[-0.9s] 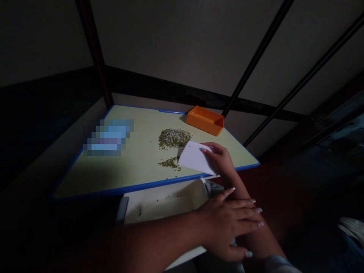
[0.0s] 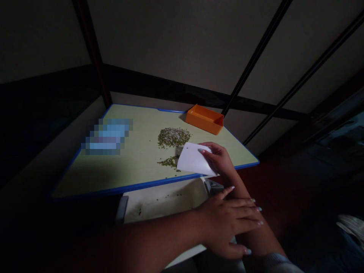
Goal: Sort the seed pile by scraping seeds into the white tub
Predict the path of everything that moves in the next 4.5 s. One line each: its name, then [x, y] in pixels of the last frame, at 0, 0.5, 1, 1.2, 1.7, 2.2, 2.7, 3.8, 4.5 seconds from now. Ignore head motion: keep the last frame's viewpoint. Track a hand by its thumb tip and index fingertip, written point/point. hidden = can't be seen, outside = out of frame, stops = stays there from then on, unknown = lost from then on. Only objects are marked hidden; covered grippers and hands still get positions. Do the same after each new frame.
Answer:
left hand: [251, 253]/[264, 225] [252, 253]/[264, 223] [250, 251]/[264, 223] [250, 250]/[265, 223] [251, 249]/[264, 222] [251, 247]/[264, 221] [251, 244]/[264, 220] stops

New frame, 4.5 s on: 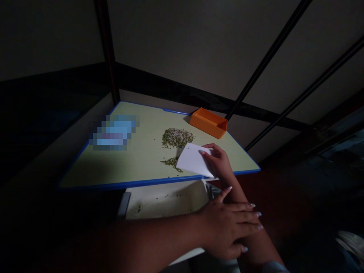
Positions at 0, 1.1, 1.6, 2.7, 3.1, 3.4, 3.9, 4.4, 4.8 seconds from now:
white plastic scraper: [195, 159] [192, 159] [189, 159] [182, 161] [182, 161] [182, 162] [183, 163] [195, 147] [195, 149]
left hand: [248, 249]/[262, 227] [250, 252]/[263, 226] [251, 254]/[262, 226] [255, 263]/[260, 227] [255, 265]/[261, 228] [254, 265]/[259, 228] [255, 265]/[260, 228] [253, 262]/[259, 230] [253, 262]/[259, 230]
right hand: [201, 152]/[203, 150] [198, 151]/[200, 149] [195, 151]/[197, 148] [187, 153]/[187, 148] [187, 152]/[187, 148] [187, 153]/[187, 148] [189, 154]/[189, 149] [207, 142]/[208, 144] [205, 143]/[206, 143]

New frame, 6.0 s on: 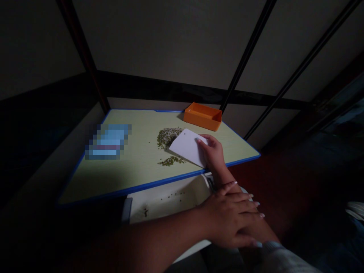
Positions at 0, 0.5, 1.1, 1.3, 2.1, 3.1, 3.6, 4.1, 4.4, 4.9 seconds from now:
white plastic scraper: [188, 147] [183, 153] [186, 150] [188, 152] [189, 154] [186, 154] [185, 154] [183, 154] stops
left hand: [261, 248]/[264, 216] [260, 248]/[263, 216] [260, 247]/[264, 216] [259, 238]/[262, 208] [258, 235]/[260, 208] [258, 232]/[258, 202] [257, 231]/[258, 201] [257, 232]/[258, 201] [258, 231]/[258, 199] [258, 231]/[257, 197]
right hand: [197, 140]/[197, 137] [190, 144]/[189, 140] [194, 142]/[193, 139] [194, 144]/[193, 140] [195, 145]/[194, 141] [190, 145]/[188, 141] [189, 144]/[187, 140] [187, 146]/[185, 141] stops

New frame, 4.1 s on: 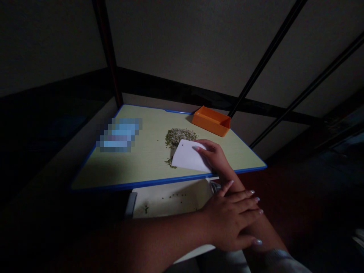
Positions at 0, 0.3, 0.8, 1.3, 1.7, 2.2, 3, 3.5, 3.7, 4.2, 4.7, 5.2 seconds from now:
white plastic scraper: [190, 155] [189, 155] [188, 156] [190, 158] [188, 158] [189, 157] [190, 155] [189, 155] [188, 155] [186, 155] [180, 154] [184, 155]
right hand: [195, 147]/[193, 142] [195, 147]/[194, 142] [193, 147]/[191, 142] [195, 149]/[193, 145] [192, 149]/[190, 144] [194, 148]/[192, 143] [196, 147]/[196, 143] [194, 147]/[193, 142] [194, 147]/[192, 142] [191, 147]/[189, 142] [186, 146]/[184, 141] [190, 147]/[189, 141]

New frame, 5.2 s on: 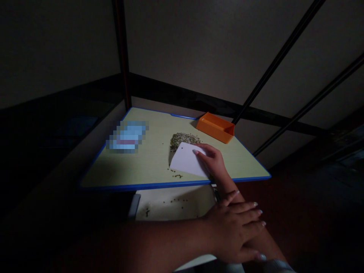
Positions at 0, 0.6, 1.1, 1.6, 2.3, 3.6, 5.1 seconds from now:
white plastic scraper: [188, 159] [186, 158] [184, 161] [183, 165] [185, 166] [185, 165] [185, 163]
right hand: [195, 152]/[193, 146] [193, 150]/[191, 146] [190, 153]/[188, 146] [188, 157]/[186, 149] [189, 157]/[187, 149] stops

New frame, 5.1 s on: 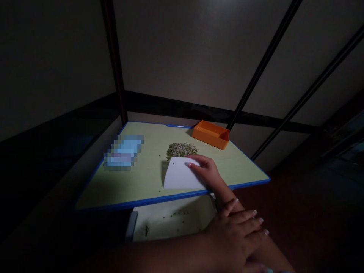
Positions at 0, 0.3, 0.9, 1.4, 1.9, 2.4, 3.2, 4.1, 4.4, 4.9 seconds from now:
white plastic scraper: [183, 174] [180, 173] [174, 177] [176, 178] [178, 178] [179, 178] [181, 179] [182, 178] [191, 161] [212, 159]
left hand: outside/[269, 232] outside/[269, 227] [274, 270]/[266, 221] outside/[266, 225] outside/[267, 227] outside/[267, 228] outside/[264, 233] [271, 271]/[265, 232] [271, 269]/[268, 231] [259, 254]/[259, 212]
right hand: [187, 164]/[185, 157] [185, 164]/[183, 158] [179, 166]/[176, 159] [180, 167]/[178, 161] [181, 168]/[179, 161] [183, 166]/[181, 159] [184, 167]/[182, 161] [185, 166]/[183, 160] [201, 153]/[200, 149] [219, 152]/[218, 150]

